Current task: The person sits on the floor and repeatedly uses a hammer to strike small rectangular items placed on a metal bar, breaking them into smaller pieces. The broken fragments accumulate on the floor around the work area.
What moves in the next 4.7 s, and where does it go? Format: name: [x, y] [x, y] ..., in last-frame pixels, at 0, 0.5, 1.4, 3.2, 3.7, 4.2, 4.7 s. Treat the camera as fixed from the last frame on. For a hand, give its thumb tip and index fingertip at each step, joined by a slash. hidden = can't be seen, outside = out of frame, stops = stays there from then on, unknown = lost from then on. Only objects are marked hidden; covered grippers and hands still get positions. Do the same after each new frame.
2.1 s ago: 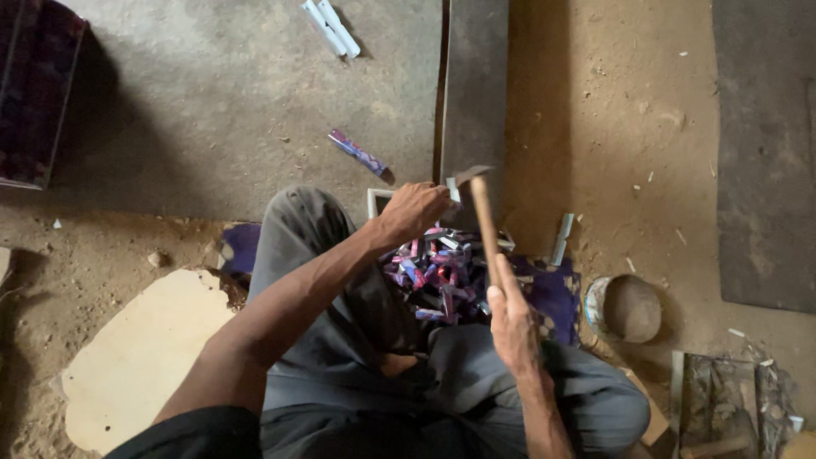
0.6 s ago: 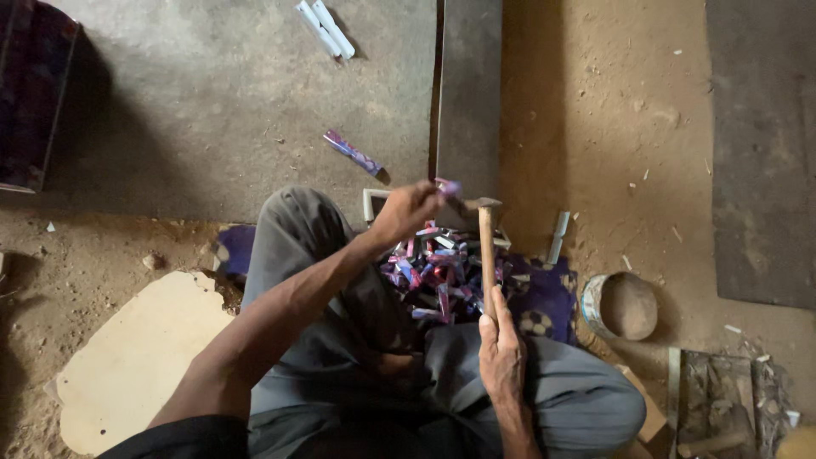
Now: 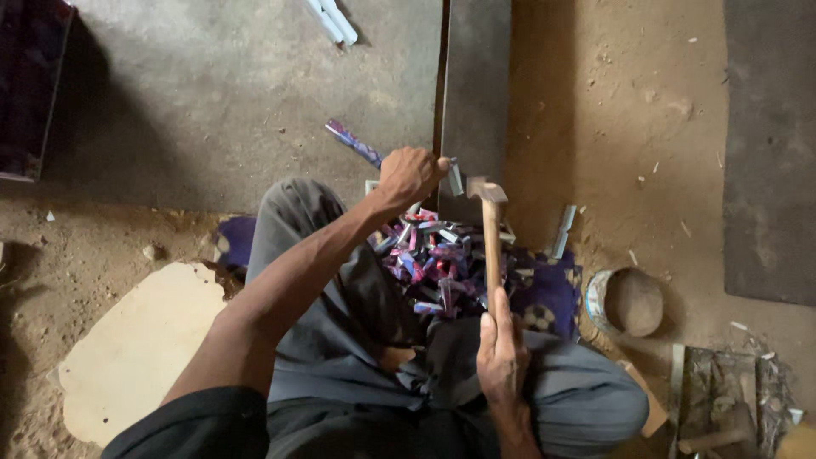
wooden-handled hammer: [492, 252] [495, 240] [491, 219] [474, 266] [474, 266] [482, 247] [521, 239]
purple and silver metal strip: [339, 19] [339, 19] [339, 19] hidden [345, 104] [423, 177] [444, 194]
purple and silver metal strip: [325, 19] [325, 19] [325, 19] hidden [359, 137] [337, 140] [337, 140]
left hand: [446, 162]/[425, 180] [445, 167]/[425, 189] [434, 176]/[417, 191] unknown
right hand: [486, 316]/[502, 290] [490, 302]/[503, 275] [490, 273]/[497, 248] [483, 305]/[491, 288] [476, 296]/[482, 282] [471, 274]/[487, 251] [499, 286]/[529, 263]

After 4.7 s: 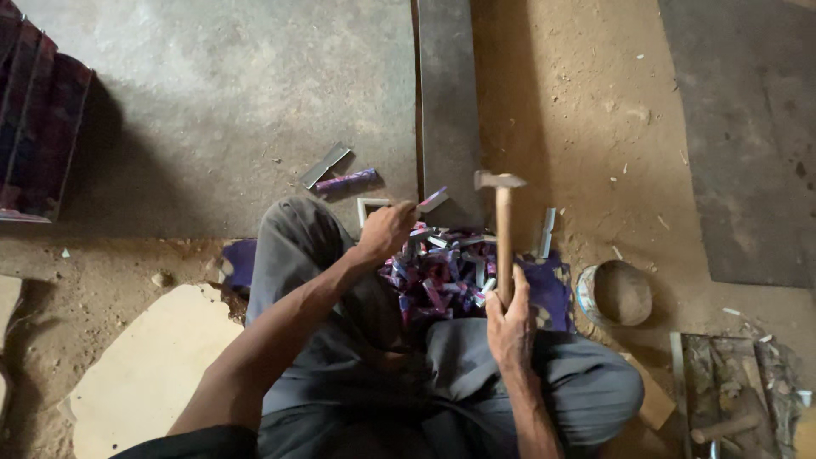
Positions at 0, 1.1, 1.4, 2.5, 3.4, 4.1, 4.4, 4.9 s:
wooden-handled hammer: [504, 242] [477, 240] [482, 238] [468, 242] [466, 248] [466, 248] [466, 248] [497, 245]
purple and silver metal strip: [426, 204] [430, 210] [434, 207] [424, 211] hidden [468, 287] [448, 248] [438, 192]
left hand: [417, 211]/[412, 213] [429, 219]/[420, 223] [429, 216]/[420, 223] [425, 220]/[426, 234] [418, 317]/[432, 298] [454, 307]/[450, 261] [445, 253]/[446, 266] [432, 195]/[429, 215]
right hand: [490, 292]/[516, 267] [486, 290]/[495, 264] [489, 284]/[499, 259] [480, 294]/[488, 267] [426, 318]/[427, 304] [468, 292]/[471, 276] [473, 271]/[489, 245] [492, 279]/[511, 258]

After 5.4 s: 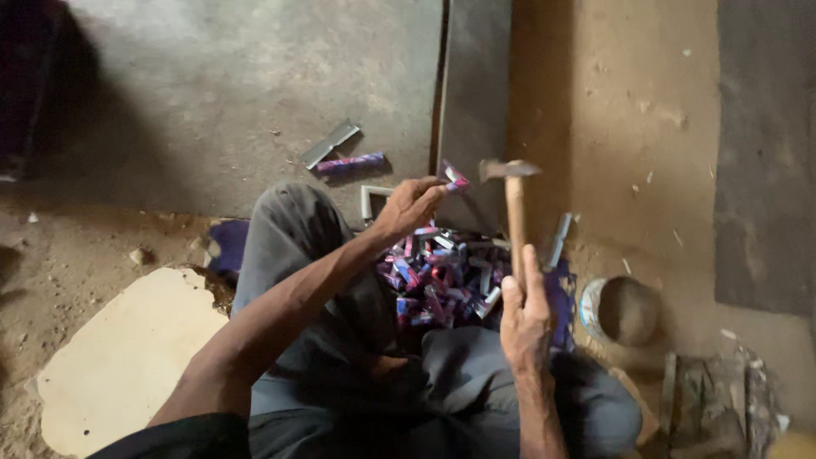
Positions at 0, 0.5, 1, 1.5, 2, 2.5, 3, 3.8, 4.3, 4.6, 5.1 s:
wooden-handled hammer: [516, 235] [508, 237] [514, 220] [502, 216] [496, 247] [510, 247] [488, 234] [496, 202] [502, 235] [493, 236] [508, 231]
purple and silver metal strip: [330, 144] [330, 144] [330, 144] [330, 144] [330, 144] [330, 144] [330, 144] [330, 144] [337, 135] [341, 130] [444, 187]
left hand: [444, 189]/[441, 201] [444, 196]/[442, 194] [460, 196]/[440, 200] [454, 194]/[438, 199] [446, 196]/[439, 192] [445, 160]/[418, 181] [442, 167]/[419, 183] [440, 168]/[417, 184] [375, 171]/[346, 153] [339, 133]/[330, 136] [433, 195]/[422, 196]
right hand: [510, 277]/[531, 246] [498, 282]/[515, 253] [507, 269]/[523, 239] [501, 264]/[510, 231] [492, 282]/[505, 252] [499, 289]/[517, 263] [490, 275]/[503, 248] [490, 241]/[503, 212] [499, 275]/[511, 246] [489, 273]/[503, 243] [498, 272]/[514, 246]

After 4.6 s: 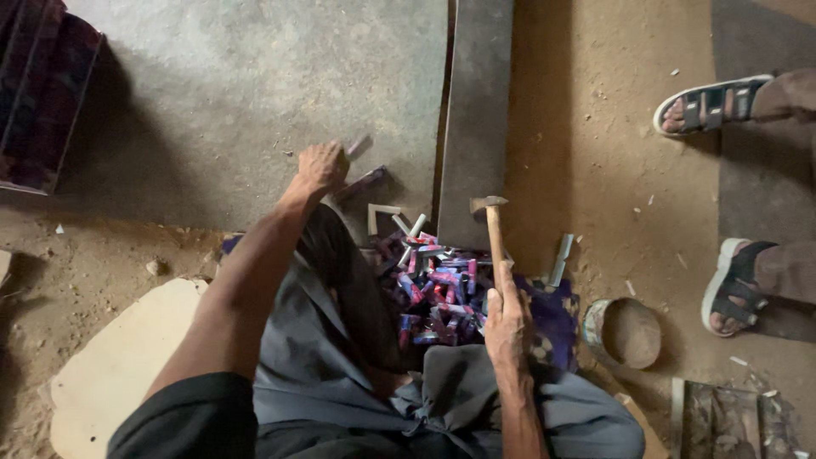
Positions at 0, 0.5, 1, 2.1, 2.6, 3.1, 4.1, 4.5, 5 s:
wooden-handled hammer: [496, 255] [510, 251] [494, 249] [494, 248] [503, 248] [487, 248] [475, 263] stops
purple and silver metal strip: [351, 153] [446, 206] [448, 210] [446, 208] [445, 206] [443, 209] [452, 330] [464, 324] [485, 313]
left hand: [348, 156]/[340, 158] [438, 216]/[427, 216] [439, 219]/[427, 221] [440, 213]/[435, 228] [440, 213]/[430, 231] [441, 231]/[439, 232] [427, 324]/[435, 307] [436, 321]/[433, 311] [460, 324]/[461, 298]
right hand: [492, 292]/[506, 263] [501, 291]/[516, 265] [488, 289]/[501, 263] [492, 286]/[506, 261] [493, 289]/[508, 263] [487, 292]/[499, 268] [429, 321]/[435, 303] [442, 328]/[434, 315] [488, 321]/[498, 299]

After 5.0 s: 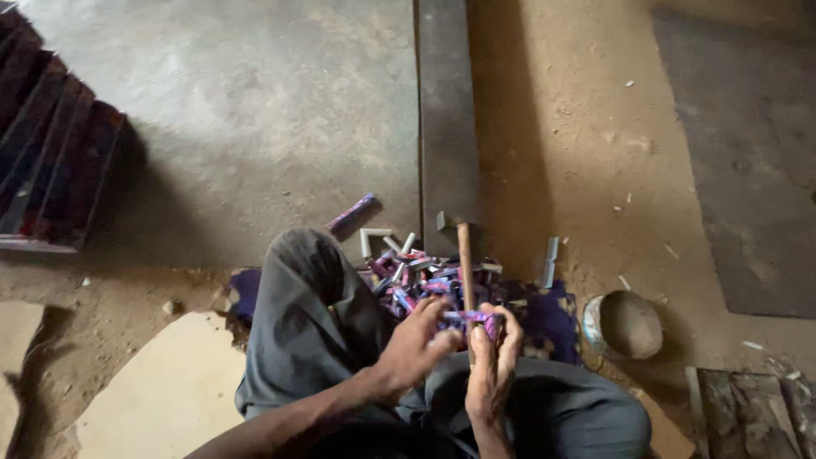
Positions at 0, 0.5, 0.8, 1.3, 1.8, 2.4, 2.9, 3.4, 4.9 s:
wooden-handled hammer: [467, 277] [473, 294] [495, 275] [499, 261] [495, 279] [510, 263] [498, 251] [489, 278] [490, 265]
purple and silver metal strip: [473, 317] [438, 231] [442, 232] [445, 232] [445, 231] [449, 230] [449, 231] [448, 231] [447, 220]
left hand: [456, 335]/[456, 311] [430, 236]/[435, 247] [432, 234]/[432, 251] [435, 236]/[444, 244] [440, 243]/[440, 243] [448, 236]/[439, 241] [449, 237]/[440, 241] [444, 237]/[436, 241] [438, 212]/[418, 232]
right hand: [484, 331]/[493, 310] [471, 312]/[489, 291] [495, 320]/[510, 299] [506, 312]/[518, 278] [498, 330]/[509, 301] [510, 316]/[523, 286] [502, 301]/[511, 271] [502, 325]/[510, 296] [492, 312]/[502, 286]

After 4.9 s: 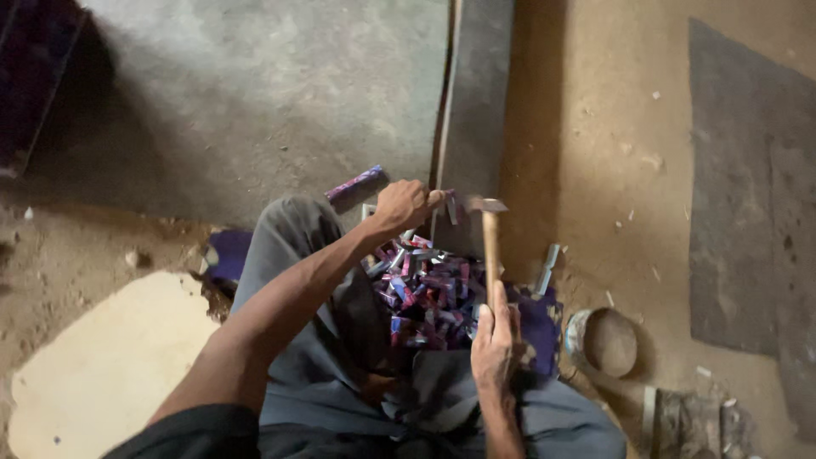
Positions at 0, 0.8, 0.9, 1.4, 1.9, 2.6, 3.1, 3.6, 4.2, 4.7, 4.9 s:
wooden-handled hammer: [491, 259] [484, 234] [490, 239] [484, 247] [476, 248] [493, 251] [481, 253] [478, 251] [507, 250] [472, 257] [479, 257]
purple and silver metal strip: [450, 201] [451, 200] [450, 194] [412, 225] hidden hidden hidden hidden hidden hidden hidden
purple and blue patterned metal strip: [354, 184] [354, 184] [354, 184] [354, 184] [360, 166] [432, 205] [439, 210] stops
left hand: [443, 192]/[417, 208] [442, 193]/[418, 211] [444, 198]/[425, 210] [402, 233]/[395, 230] [369, 166]/[357, 161] [425, 212]/[412, 215] [439, 215]/[428, 217] [432, 221]/[424, 228] [440, 213]/[431, 234] stops
right hand: [484, 306]/[499, 282] [484, 279]/[496, 253] [487, 280]/[499, 254] [480, 290]/[494, 264] [473, 288]/[487, 262] [486, 293]/[501, 269] [475, 301]/[490, 276] [477, 296]/[493, 270] [490, 296]/[509, 276] [474, 301]/[488, 277] [470, 304]/[486, 280]

